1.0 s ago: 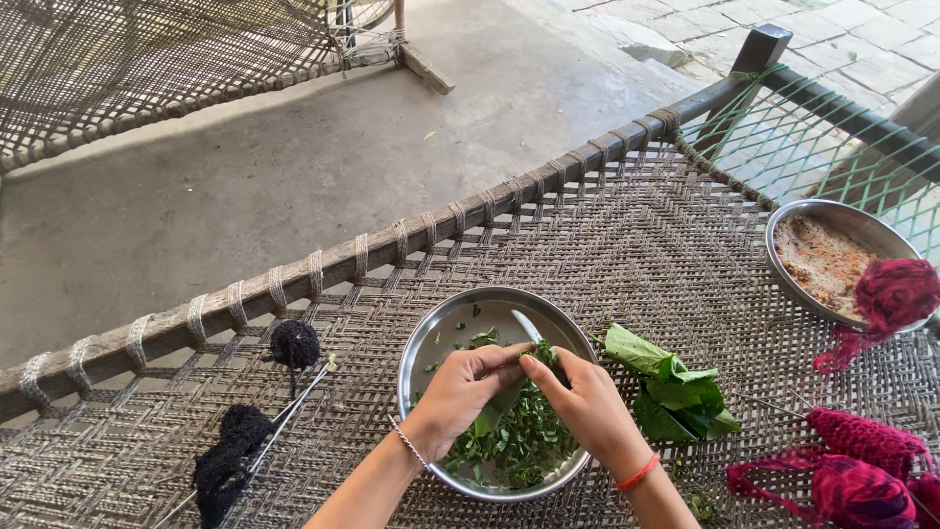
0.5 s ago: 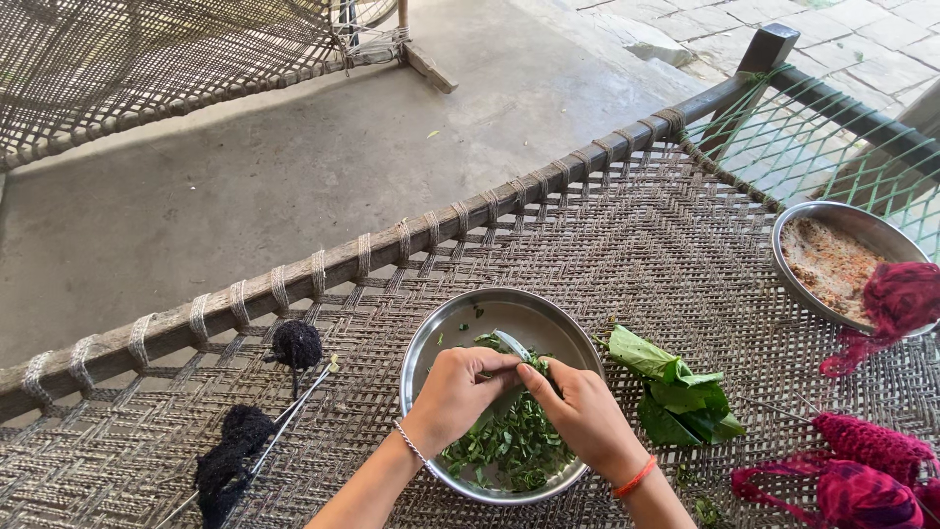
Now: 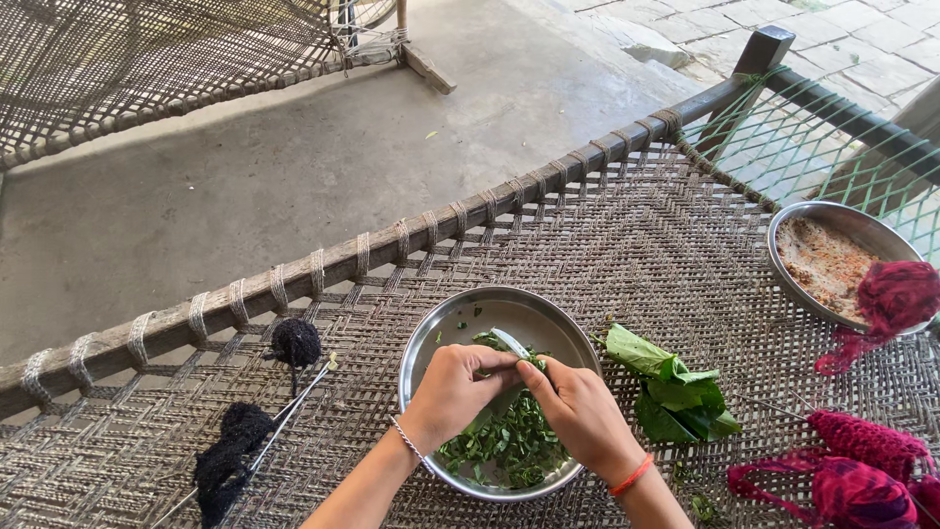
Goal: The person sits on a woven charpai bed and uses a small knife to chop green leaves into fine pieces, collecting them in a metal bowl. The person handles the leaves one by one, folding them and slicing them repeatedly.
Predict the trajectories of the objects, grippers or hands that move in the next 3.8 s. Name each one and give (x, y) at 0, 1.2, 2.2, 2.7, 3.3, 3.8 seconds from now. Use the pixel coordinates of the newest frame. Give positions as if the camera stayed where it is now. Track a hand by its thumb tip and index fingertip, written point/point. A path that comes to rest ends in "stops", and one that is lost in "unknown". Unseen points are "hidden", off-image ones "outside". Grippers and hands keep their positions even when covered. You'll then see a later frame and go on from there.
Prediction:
small knife: (514, 345) (509, 345) (538, 325) (528, 332) (512, 342) (521, 332)
left hand: (511, 377)/(522, 359) (510, 376)/(517, 361) (515, 358)/(533, 353) (521, 375)/(539, 353) (502, 369)/(516, 349) (515, 370)/(524, 359)
right hand: (527, 368)/(540, 387) (525, 360)/(548, 403) (529, 367)/(525, 372) (529, 360)/(528, 376) (523, 360)/(543, 406) (525, 361)/(533, 377)

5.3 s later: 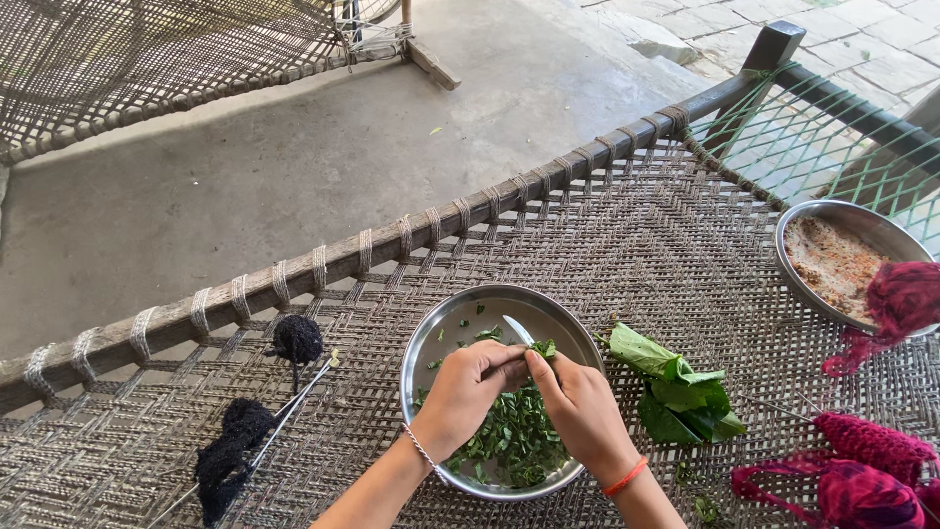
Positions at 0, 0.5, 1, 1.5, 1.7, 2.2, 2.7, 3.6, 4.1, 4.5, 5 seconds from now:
small knife: (521, 332) (520, 336) (513, 339) (517, 336) (514, 339) (521, 335) (533, 330) (521, 338) (520, 357) (513, 342) (515, 348)
folded bunch of green leaves: (536, 350) (524, 352) (520, 354) (530, 352) (524, 353) (529, 353) (543, 355) (526, 357) (514, 360) stops
left hand: (517, 370)/(534, 350) (505, 358)/(514, 348) (507, 366)/(518, 349) (511, 372)/(523, 352) (506, 369)/(520, 350) (511, 355)/(527, 349) (528, 367)/(544, 362) (516, 371)/(528, 360) (510, 370)/(513, 364) (517, 375)/(524, 363) (506, 366)/(517, 356)
right hand: (535, 358)/(549, 386) (529, 360)/(550, 401) (528, 360)/(535, 394) (530, 362)/(538, 380) (529, 359)/(544, 394) (536, 363)/(526, 387) (534, 358)/(531, 365) (531, 362)/(537, 395) (533, 362)/(546, 404) (528, 363)/(541, 396) (536, 357)/(548, 402)

